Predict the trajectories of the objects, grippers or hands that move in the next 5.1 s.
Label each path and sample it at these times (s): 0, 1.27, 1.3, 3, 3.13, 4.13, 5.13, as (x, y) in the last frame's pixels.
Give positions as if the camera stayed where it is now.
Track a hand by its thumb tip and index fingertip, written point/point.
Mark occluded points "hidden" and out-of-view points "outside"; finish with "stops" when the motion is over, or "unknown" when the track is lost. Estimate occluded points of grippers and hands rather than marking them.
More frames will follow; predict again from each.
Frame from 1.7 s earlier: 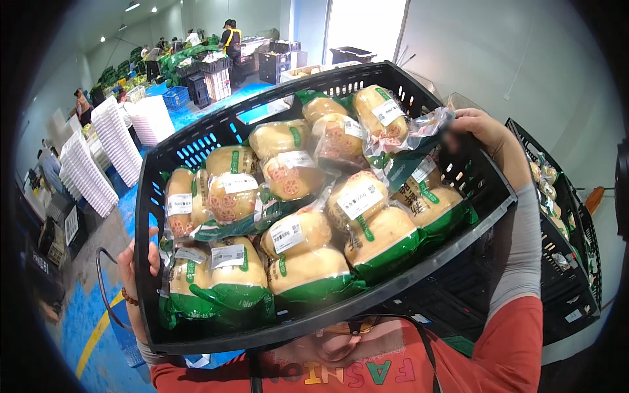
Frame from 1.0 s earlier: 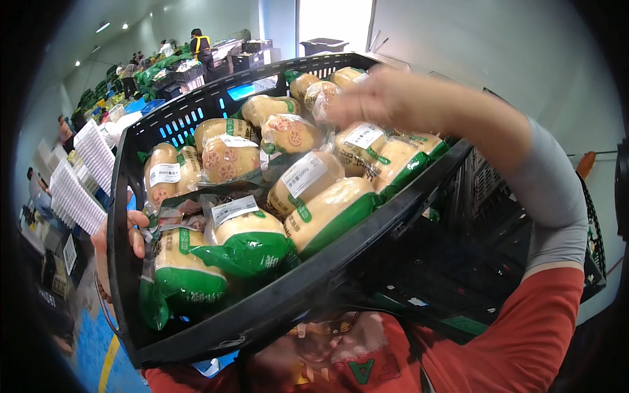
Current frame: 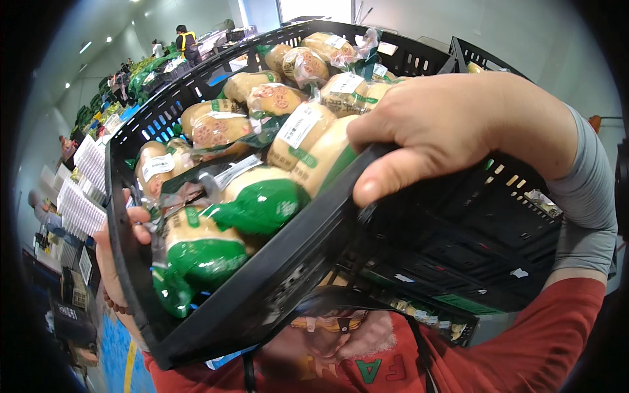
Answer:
black crate of labelled potato bags: (270, 172) (193, 159) (195, 158) hidden hidden hidden hidden
left hand: (95, 227)/(128, 195) (158, 208)/(112, 177) (159, 207)/(113, 176) (263, 381)/(260, 382) (264, 372)/(262, 372) outside outside
right hand: (359, 202)/(387, 151) (269, 390)/(311, 376) (266, 386)/(312, 374) unknown

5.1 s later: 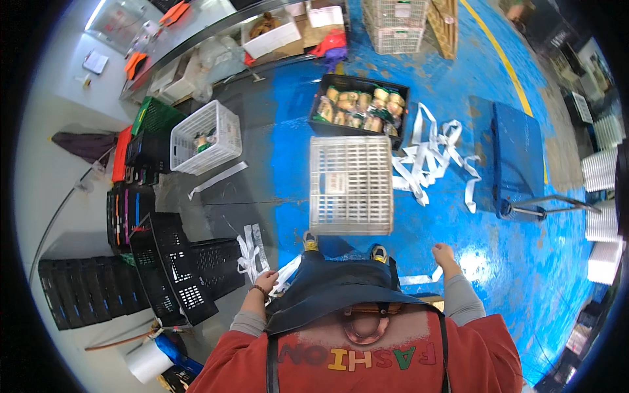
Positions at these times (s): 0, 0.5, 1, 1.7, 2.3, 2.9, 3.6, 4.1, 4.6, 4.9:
black crate of unlabelled potato bags: (360, 108) (360, 108) (360, 108) (360, 108) (360, 108) (351, 117) (334, 91) (331, 74) (310, 77) (307, 102)
green and clear bag of potatoes: hidden hidden hidden (324, 111) (324, 111) (324, 111) (298, 84) (287, 53) (298, 58) (296, 77)
left hand: (278, 274)/(276, 274) (223, 255)/(225, 256) (218, 211)/(219, 212) (236, 124)/(236, 129) (287, 81)/(285, 84) (310, 106)/(305, 109) (297, 67)/(294, 68) (282, 35)/(280, 36) (303, 38)/(303, 37) (303, 53)/(304, 51)
right hand: (431, 248)/(434, 246) (340, 222)/(351, 215) (340, 215)/(346, 215) (342, 138)/(347, 141) (348, 139)/(351, 144) (411, 135)/(420, 138) (385, 124)/(385, 127) (362, 114)/(368, 115) (300, 159)/(302, 162) (276, 199)/(279, 200)

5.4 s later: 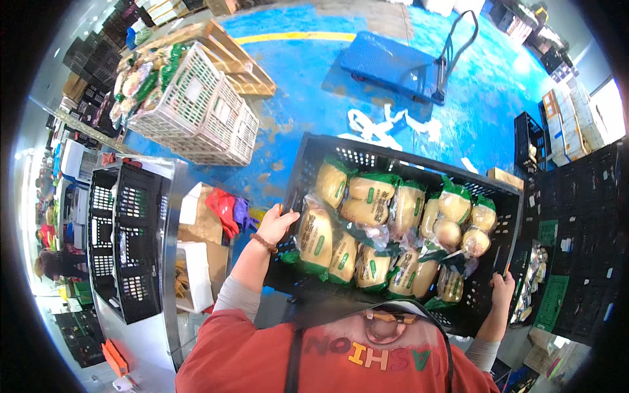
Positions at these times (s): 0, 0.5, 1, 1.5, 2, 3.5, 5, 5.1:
black crate of unlabelled potato bags: (398, 231) (323, 209) (314, 173) (262, 167) (239, 152) (245, 111) (230, 126) (230, 126)
green and clear bag of potatoes: (314, 236) (254, 231) (252, 211) (219, 210) (194, 194) (224, 162) hidden hidden
left hand: (297, 214)/(291, 213) (228, 208)/(225, 210) (224, 189)/(220, 190) (191, 190)/(190, 193) (167, 180)/(164, 181) (198, 164)/(197, 166) (331, 281)/(335, 283) (346, 287)/(350, 287)
right hand: (496, 274)/(494, 273) (457, 232)/(455, 231) (447, 186)/(447, 188) (408, 164)/(410, 164) (380, 154)/(382, 155) (309, 60)/(320, 61) (216, 196)/(218, 199) (224, 225)/(226, 227)

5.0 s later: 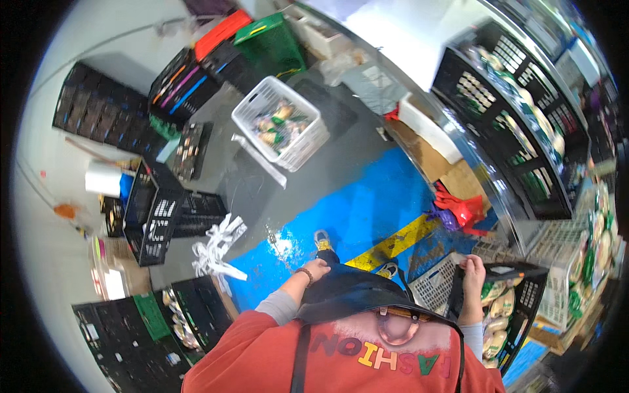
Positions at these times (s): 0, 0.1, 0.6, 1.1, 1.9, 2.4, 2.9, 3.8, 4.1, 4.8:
black crate with red paint marks: (152, 211) (152, 211) (152, 211) (152, 211) (157, 211) (186, 147) (319, 46) (398, 33) (399, 45) (397, 20)
long strip of white printed labels: hidden hidden hidden hidden hidden hidden hidden (403, 2) (407, 34) outside
left hand: (329, 268)/(325, 264) (315, 267)/(313, 266) (221, 264)/(222, 264) (167, 254)/(176, 252) (161, 230)/(166, 230) (178, 198)/(180, 196) (244, 59)/(252, 53) outside/(337, 0) (295, 47)/(299, 52) outside
right hand: (469, 261)/(465, 260) (445, 244)/(442, 244) (360, 193)/(363, 196) (298, 164)/(302, 165) (322, 246)/(326, 249) (356, 237)/(359, 240) (384, 121)/(405, 113) outside/(411, 1) (409, 14)/(411, 17) unknown

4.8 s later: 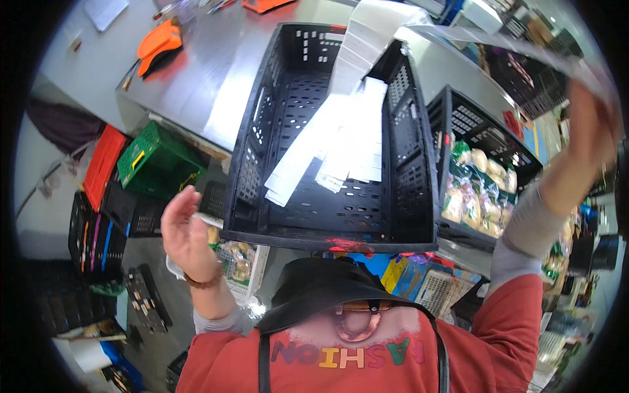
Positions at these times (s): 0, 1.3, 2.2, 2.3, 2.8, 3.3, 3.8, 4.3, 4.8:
long strip of white printed labels: (393, 22) (487, 367) (519, 329) (520, 340) (512, 338) (470, 330) (472, 353) (478, 335) (488, 336)
left hand: (196, 217)/(183, 193) (487, 358)/(488, 355) (552, 316)/(552, 311) (551, 313)/(552, 308) (530, 334)/(530, 335) (519, 256)/(520, 250) (472, 346)/(471, 345) (480, 334)/(480, 333) (490, 334)/(491, 331)

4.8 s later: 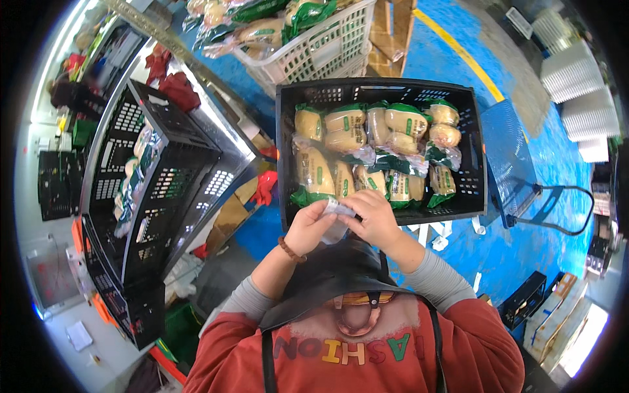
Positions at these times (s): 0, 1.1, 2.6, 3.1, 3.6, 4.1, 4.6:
long strip of white printed labels: (336, 221) (372, 222) hidden hidden (329, 196) (325, 203) (321, 206)
green and clear bag of potatoes: (313, 172) (313, 172) (313, 172) (313, 172) (310, 167) (418, 126) (443, 110)
small white sticker label: hidden (443, 171) (313, 165) (313, 171) (317, 157) (420, 122) (449, 108)
left hand: (333, 216)/(339, 206) (381, 209)/(389, 205) (321, 196)/(312, 175) (327, 194)/(314, 177) (334, 185)/(323, 169) (327, 177)/(326, 171) (317, 184)/(319, 182)
right hand: (342, 219)/(343, 201) (444, 175)/(445, 173) (317, 168)/(326, 167) (320, 176)/(328, 181) (327, 161)/(321, 168) (426, 132)/(435, 122) (397, 154)/(405, 135)

